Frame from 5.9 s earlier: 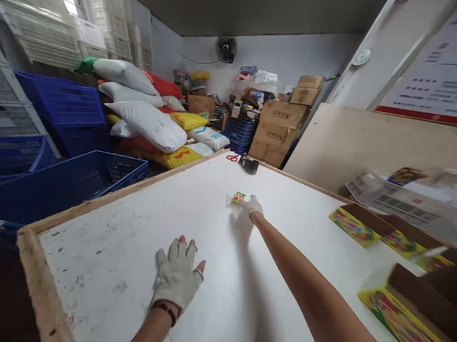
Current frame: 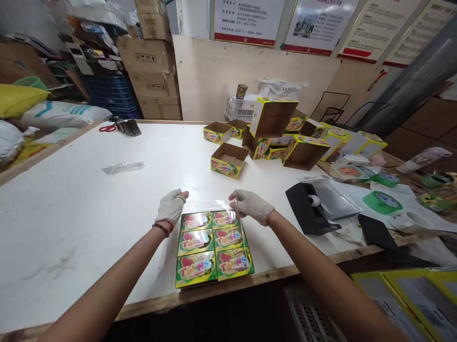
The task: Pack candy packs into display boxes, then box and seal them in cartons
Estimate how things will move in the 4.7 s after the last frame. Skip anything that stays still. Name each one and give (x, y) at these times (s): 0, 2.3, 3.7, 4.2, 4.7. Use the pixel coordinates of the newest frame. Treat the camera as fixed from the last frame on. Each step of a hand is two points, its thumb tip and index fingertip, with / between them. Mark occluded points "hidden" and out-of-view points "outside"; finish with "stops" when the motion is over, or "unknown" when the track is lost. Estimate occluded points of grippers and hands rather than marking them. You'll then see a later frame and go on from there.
filled yellow-green candy display box: (213, 247) (215, 243) (224, 220) (233, 210) (234, 213)
left hand: (188, 194)/(186, 200) (246, 242)/(246, 222) (222, 258)/(236, 253) (237, 240)/(239, 241) (224, 246)/(235, 240)
right hand: (231, 204)/(229, 201) (330, 242)/(336, 251) (343, 210)/(338, 218) (346, 229)/(349, 237) (310, 239)/(314, 245)

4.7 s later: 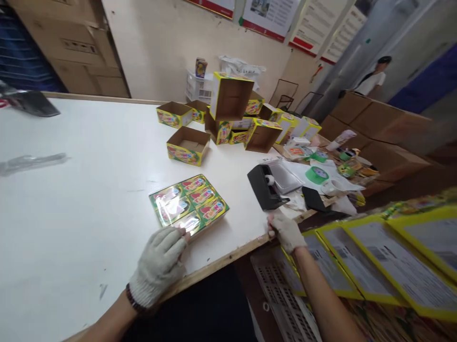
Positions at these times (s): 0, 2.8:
filled yellow-green candy display box: (189, 206) (196, 198)
left hand: (178, 245)/(191, 236) (178, 230)/(188, 227)
right hand: (265, 217)/(268, 221) (281, 209)/(282, 212)

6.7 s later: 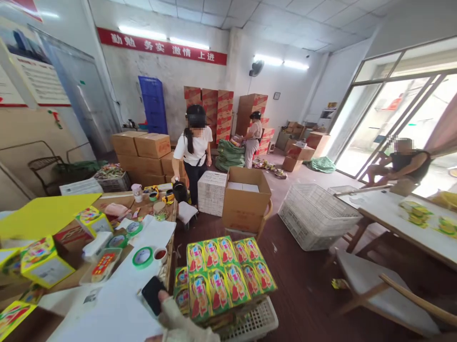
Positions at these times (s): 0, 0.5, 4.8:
filled yellow-green candy display box: hidden (261, 264) (239, 188)
right hand: outside/(154, 298) (285, 253)/(264, 253) (242, 182)/(233, 184)

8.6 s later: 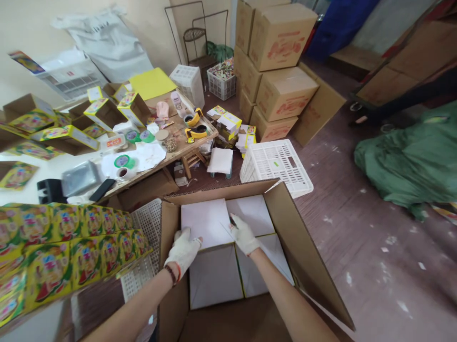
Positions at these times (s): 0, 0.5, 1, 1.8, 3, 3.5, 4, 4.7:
large brown cardboard carton: (232, 261) (232, 261) (232, 261) (232, 261) (232, 261) (234, 251) (240, 268) (240, 257)
left hand: (197, 235)/(191, 230) (195, 228)/(185, 224) (226, 261)/(213, 239) (191, 239)/(184, 229) (201, 247)/(203, 225) (250, 247)/(254, 230) (249, 257)/(251, 239) (240, 236)/(231, 223)
right hand: (230, 223)/(227, 213) (225, 225)/(228, 217) (228, 235)/(227, 215) (233, 244)/(232, 221) (285, 214)/(297, 197) (259, 249)/(251, 239) (233, 220)/(228, 211) (245, 231)/(237, 218)

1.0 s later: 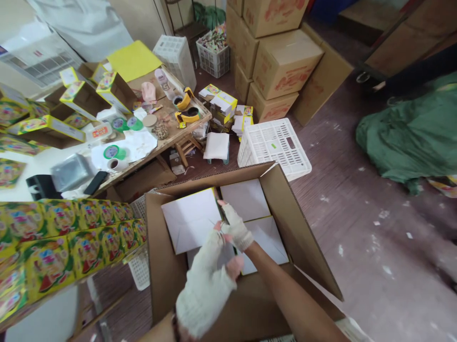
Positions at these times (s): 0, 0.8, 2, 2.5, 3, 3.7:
large brown cardboard carton: (228, 245) (228, 245) (228, 245) (228, 237) (235, 253) (235, 243)
left hand: (216, 251)/(205, 229) (181, 230)/(174, 220) (192, 237)/(194, 215) (244, 233)/(248, 216) (243, 242)/(245, 225) (235, 222)/(225, 210)
right hand: (221, 223)/(220, 203) (227, 231)/(225, 208) (278, 200)/(291, 181) (254, 234)/(246, 224) (226, 207)/(222, 199) (240, 217)/(232, 205)

